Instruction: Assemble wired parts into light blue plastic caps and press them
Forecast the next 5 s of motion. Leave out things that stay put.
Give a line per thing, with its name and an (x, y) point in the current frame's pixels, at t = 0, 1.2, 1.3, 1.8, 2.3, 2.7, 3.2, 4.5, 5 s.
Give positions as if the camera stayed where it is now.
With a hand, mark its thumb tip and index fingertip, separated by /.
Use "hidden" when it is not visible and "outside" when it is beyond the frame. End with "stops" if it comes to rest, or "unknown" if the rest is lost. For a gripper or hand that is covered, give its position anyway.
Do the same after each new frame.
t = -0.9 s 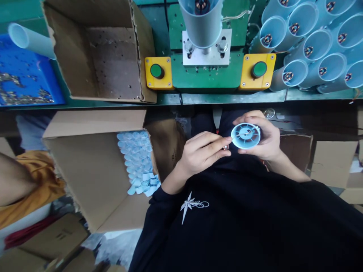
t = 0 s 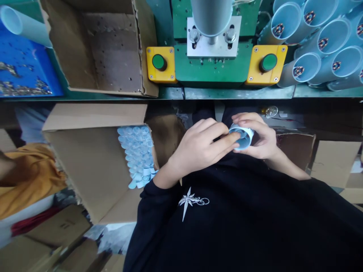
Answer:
light blue plastic cap: (241, 138) (208, 118) (253, 87) outside outside stops
left hand: (235, 144)/(237, 137) (178, 114)/(172, 85) (125, 74)/(134, 78) (129, 82)/(130, 82) (136, 77)/(145, 74) (128, 53)/(137, 55) (154, 64)/(161, 68) (164, 55)/(168, 65) (136, 86)/(142, 84)
right hand: (231, 152)/(239, 125) (204, 129)/(192, 118) (232, 104)/(250, 65) (303, 47)/outside (250, 91)/(262, 67) (248, 89)/(262, 65) (256, 80)/(262, 66) (257, 82)/(261, 67) unknown

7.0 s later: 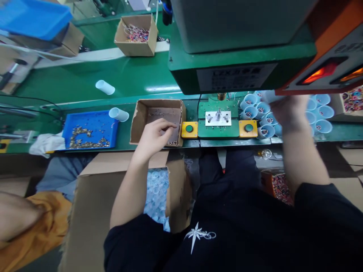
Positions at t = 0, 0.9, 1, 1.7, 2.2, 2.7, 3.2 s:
light blue plastic cap: (272, 96) (221, 109) (221, 108) (223, 111) stops
left hand: (171, 127)/(177, 128) (193, 129)/(196, 130) (193, 130)/(196, 130) (192, 128)/(193, 128) (203, 112)/(203, 112) (219, 106)/(215, 102) (222, 107)/(217, 107)
right hand: (277, 77)/(266, 77) (212, 120)/(222, 97) (210, 116)/(220, 97) (228, 123)/(235, 112) (247, 135)/(245, 130) (249, 135)/(247, 129) (250, 134)/(247, 129)

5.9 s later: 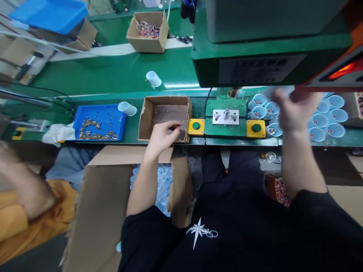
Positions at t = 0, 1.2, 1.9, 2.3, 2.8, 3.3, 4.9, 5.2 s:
light blue plastic cap: (282, 91) (226, 107) (227, 110) (227, 110) (227, 110) (227, 110) hidden hidden
left hand: (178, 128)/(181, 126) (194, 128)/(197, 128) (200, 124)/(203, 125) (223, 107)/(219, 108) (227, 105)/(223, 105) (197, 113)/(197, 114) (177, 132)/(181, 133) (179, 133)/(180, 133)
right hand: (273, 87)/(281, 65) (217, 113)/(227, 92) (254, 137)/(253, 131) (252, 135)/(252, 129) stops

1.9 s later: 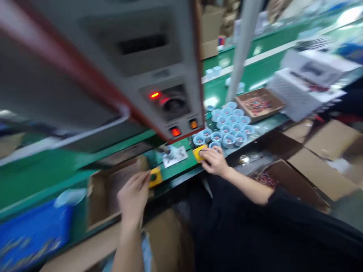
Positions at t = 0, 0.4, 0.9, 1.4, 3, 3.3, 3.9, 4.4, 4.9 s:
left hand: (147, 177)/(154, 174) (157, 156)/(155, 157) (164, 150)/(160, 152) (143, 167)/(146, 166) (136, 191)/(142, 189) (138, 192)/(141, 190) (133, 187)/(137, 185) (152, 180)/(156, 178) (152, 166)/(157, 166)

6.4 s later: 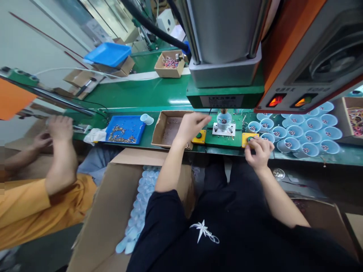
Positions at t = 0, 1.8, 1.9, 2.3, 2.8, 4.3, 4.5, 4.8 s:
light blue plastic cap: hidden hidden (255, 124) (223, 120) (219, 121) (225, 122) stops
left hand: (210, 123)/(210, 124) (192, 130)/(193, 130) (193, 132)/(195, 132) (191, 138)/(194, 138) (198, 143)/(201, 143) (205, 159)/(210, 159) (207, 155)/(210, 156) (219, 123)/(218, 126)

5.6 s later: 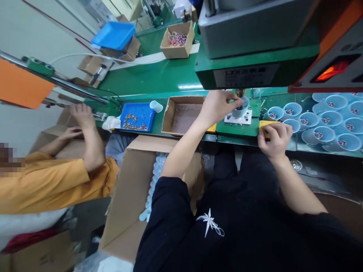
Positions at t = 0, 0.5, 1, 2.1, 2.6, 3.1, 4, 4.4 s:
light blue plastic cap: hidden hidden hidden hidden hidden (271, 114) (242, 107) (240, 108)
left hand: (242, 100)/(237, 104) (243, 102)/(238, 105) (236, 99)/(232, 102) (194, 124)/(199, 123) (197, 122)/(197, 124) (193, 122)/(192, 125) (209, 125)/(211, 127) (214, 125)/(216, 126)
right hand: (260, 132)/(261, 130) (260, 132)/(262, 130) (260, 133)/(263, 130) (238, 124)/(251, 93) unknown

